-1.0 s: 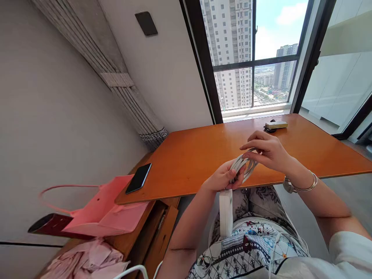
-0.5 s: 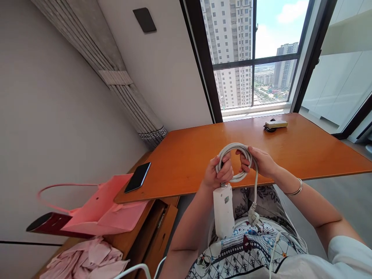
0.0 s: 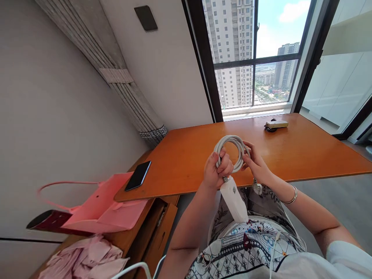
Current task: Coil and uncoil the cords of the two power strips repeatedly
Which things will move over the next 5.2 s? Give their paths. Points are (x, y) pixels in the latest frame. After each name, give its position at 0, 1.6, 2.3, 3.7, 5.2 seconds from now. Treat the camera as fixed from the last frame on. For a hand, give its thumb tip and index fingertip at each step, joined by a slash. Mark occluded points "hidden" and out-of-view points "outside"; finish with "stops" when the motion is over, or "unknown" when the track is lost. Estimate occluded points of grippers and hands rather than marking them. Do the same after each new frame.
white power strip with light grey cord: (234, 200) (238, 200) (243, 191) (264, 157) (255, 169)
left hand: (218, 151)/(221, 160) (243, 177)/(241, 165) (222, 147)/(217, 146) (222, 163)/(240, 159) (249, 162)/(248, 169)
right hand: (241, 156)/(241, 143) (229, 178)/(234, 165) (239, 189)/(233, 186) (264, 148)/(261, 150) (248, 162)/(250, 158)

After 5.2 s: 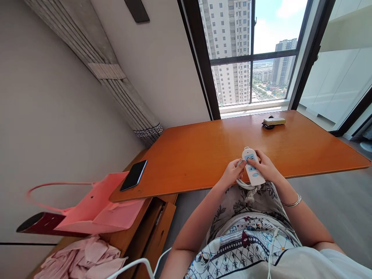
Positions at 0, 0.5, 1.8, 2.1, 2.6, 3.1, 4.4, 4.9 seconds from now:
white power strip with light grey cord: (253, 167) (246, 157) hidden (288, 134) stops
left hand: (247, 160)/(246, 166) (240, 152)/(241, 159) (237, 163)/(234, 154) (236, 164)/(234, 155) (236, 164)/(234, 155) (237, 165)/(238, 162) stops

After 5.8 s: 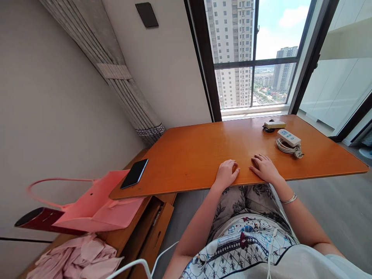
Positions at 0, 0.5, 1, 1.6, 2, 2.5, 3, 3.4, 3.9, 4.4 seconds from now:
white power strip with light grey cord: (289, 137) (289, 137) (289, 137) (289, 137) (289, 137) (289, 137) (289, 137) (285, 129) (256, 135) (265, 133)
left hand: (237, 168)/(238, 167) (238, 168)/(238, 167) (238, 169)/(238, 167) (238, 168)/(239, 167) (238, 168)/(239, 167) (238, 169)/(239, 167) (238, 169)/(239, 167) (238, 168)/(238, 164) (247, 165)/(241, 151) (247, 161)/(245, 165)
right hand: (250, 166)/(251, 159) (250, 166)/(251, 159) (250, 166)/(251, 159) (250, 166)/(251, 159) (252, 164)/(250, 158) (291, 134)/(302, 125) (288, 145)/(295, 139) (281, 141)/(287, 134) (254, 150)/(257, 139) (262, 148)/(264, 143)

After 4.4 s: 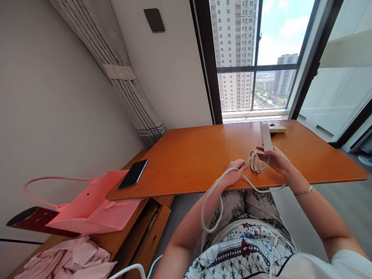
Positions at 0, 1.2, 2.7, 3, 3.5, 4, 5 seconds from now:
white power strip with light grey cord: (266, 137) (327, 146) (323, 147) stops
left hand: (248, 165)/(246, 169) (162, 138)/(173, 138) (180, 134)/(184, 129) (186, 134)/(196, 130) (191, 134)/(194, 131) (176, 157)/(179, 152) (211, 169)/(214, 158)
right hand: (263, 152)/(265, 147) (319, 150)/(324, 150) (316, 149)/(321, 150) stops

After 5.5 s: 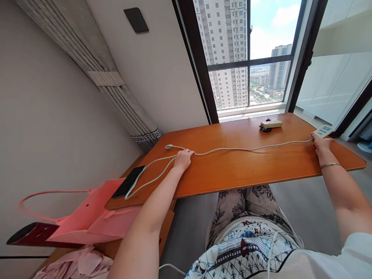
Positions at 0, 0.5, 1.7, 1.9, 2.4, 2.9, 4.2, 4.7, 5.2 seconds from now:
white power strip with light grey cord: (322, 133) (313, 134) stops
yellowish power strip with black cord: (271, 124) (271, 124) (260, 137) (254, 135) (246, 123) (260, 100) (330, 144) (324, 142) (327, 141)
left hand: (188, 156)/(195, 154) (190, 156)/(190, 157) (238, 156)/(241, 150) (237, 157)/(239, 152) (237, 151)/(230, 139) (238, 146)/(229, 139) (189, 151)/(188, 152) (195, 157)/(196, 158) (202, 155)/(209, 149)
right hand: (310, 135)/(323, 134) (304, 135)/(316, 132) (247, 141)/(246, 140) (253, 140)/(251, 131) (246, 131)/(247, 118) (254, 114)/(259, 91) unknown

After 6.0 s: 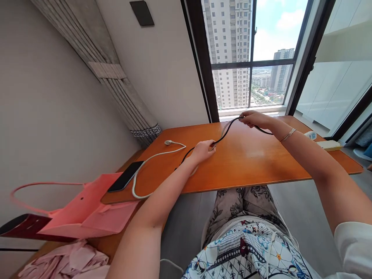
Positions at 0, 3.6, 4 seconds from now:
white power strip with light grey cord: (310, 136) (212, 155) (226, 161)
yellowish power strip with black cord: (328, 145) (231, 155) (239, 153)
left hand: (215, 149)/(217, 145) (210, 115)/(212, 129) (231, 116)/(234, 136)

